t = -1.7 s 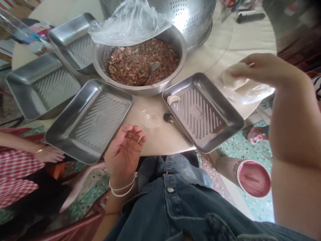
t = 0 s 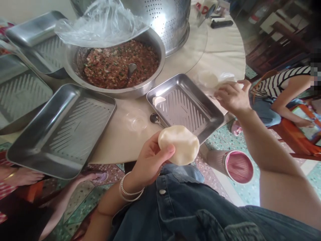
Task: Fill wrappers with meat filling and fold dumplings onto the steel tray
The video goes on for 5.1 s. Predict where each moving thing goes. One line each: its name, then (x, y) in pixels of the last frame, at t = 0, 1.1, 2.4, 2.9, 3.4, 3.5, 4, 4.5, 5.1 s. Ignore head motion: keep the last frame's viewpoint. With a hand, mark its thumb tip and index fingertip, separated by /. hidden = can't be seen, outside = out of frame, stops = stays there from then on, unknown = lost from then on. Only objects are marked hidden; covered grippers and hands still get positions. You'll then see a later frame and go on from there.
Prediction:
small stack of round dumpling wrappers: (179, 145) (180, 145) (167, 153) (140, 158) (112, 163) (113, 162) (143, 151) (142, 147) (140, 150)
clear plastic wrapper bag: (216, 82) (226, 81) (223, 87) (224, 84) stops
left hand: (174, 146)/(175, 134) (173, 146)/(174, 135) (163, 151)/(162, 139) (139, 158)/(140, 147) (107, 159)/(114, 153) (110, 158)/(115, 152) (149, 149)/(151, 137) (145, 152)/(140, 138) (149, 158)/(149, 152)
right hand: (215, 96)/(213, 97) (233, 69)/(234, 69) (213, 70)/(214, 72) unknown

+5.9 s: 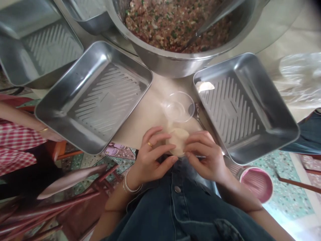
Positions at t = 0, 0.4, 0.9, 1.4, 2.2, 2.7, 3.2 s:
dumpling wrapper with meat filling: (178, 141) (180, 140) (175, 136) (183, 148) (176, 154) (175, 127) (177, 124)
long metal spoon: (213, 20) (213, 20) (213, 20) (213, 20) (213, 20) (219, 13) (227, 4)
left hand: (174, 157)/(176, 148) (173, 146)/(179, 142) (157, 133)/(160, 129) (172, 158)/(183, 146) (154, 146)/(173, 135) (154, 122)/(176, 108) (156, 120)/(177, 108)
right hand: (188, 152)/(185, 153) (185, 145)/(186, 139) (187, 136)/(189, 130) (186, 184)/(175, 176) (218, 2)/outside unknown

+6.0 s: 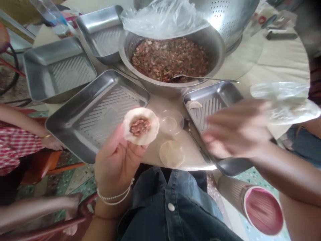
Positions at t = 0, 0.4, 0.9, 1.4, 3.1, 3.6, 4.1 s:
dumpling wrapper with meat filling: (141, 126) (145, 128) (159, 131) (145, 137) (165, 148) (175, 151) (186, 160)
left hand: (124, 123)/(139, 110) (126, 124)/(142, 112) (145, 126)/(162, 118) (127, 133)/(145, 123) (140, 136)/(172, 127) (152, 140)/(184, 135) (168, 154)/(192, 137)

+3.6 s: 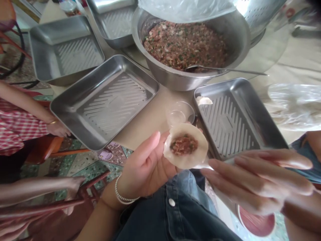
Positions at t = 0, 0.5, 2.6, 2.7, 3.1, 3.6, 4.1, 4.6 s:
dumpling wrapper with meat filling: (186, 145) (197, 155) (203, 158) (204, 158) (201, 152) (205, 152) (203, 160) (201, 158)
left hand: (161, 131)/(196, 129) (178, 147)/(204, 133) (198, 199)/(201, 146) unknown

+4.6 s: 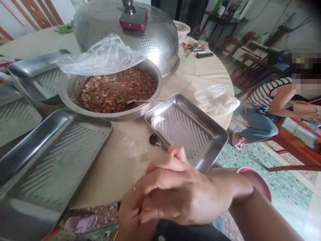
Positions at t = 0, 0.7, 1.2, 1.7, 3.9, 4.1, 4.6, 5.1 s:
dumpling wrapper with meat filling: (157, 185) (153, 184) (149, 194) (140, 184) (173, 208) (171, 181) (169, 138) (161, 125)
right hand: (145, 226)/(144, 211) outside/(154, 164) (146, 232)/(139, 179) outside/(149, 169) (180, 211)/(165, 223) (179, 232)/(172, 236) (171, 142)/(164, 139) (162, 125)/(158, 123)

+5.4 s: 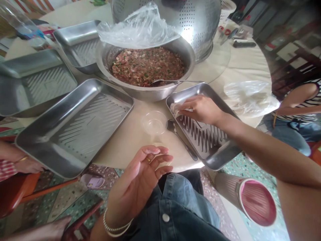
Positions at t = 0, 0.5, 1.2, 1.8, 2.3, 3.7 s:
single round dumpling wrapper: hidden (159, 158) (159, 158) (161, 155) (158, 152) (143, 164)
left hand: (139, 159)/(157, 151) (153, 157)/(152, 146) (162, 152)/(161, 143) (159, 153)/(161, 149) (156, 169)/(158, 163) (141, 162)/(149, 157)
right hand: (182, 110)/(178, 109) (189, 108)/(194, 108) (195, 97)/(195, 86) (200, 110)/(201, 103) (165, 169)/(164, 165) (196, 111)/(203, 90)

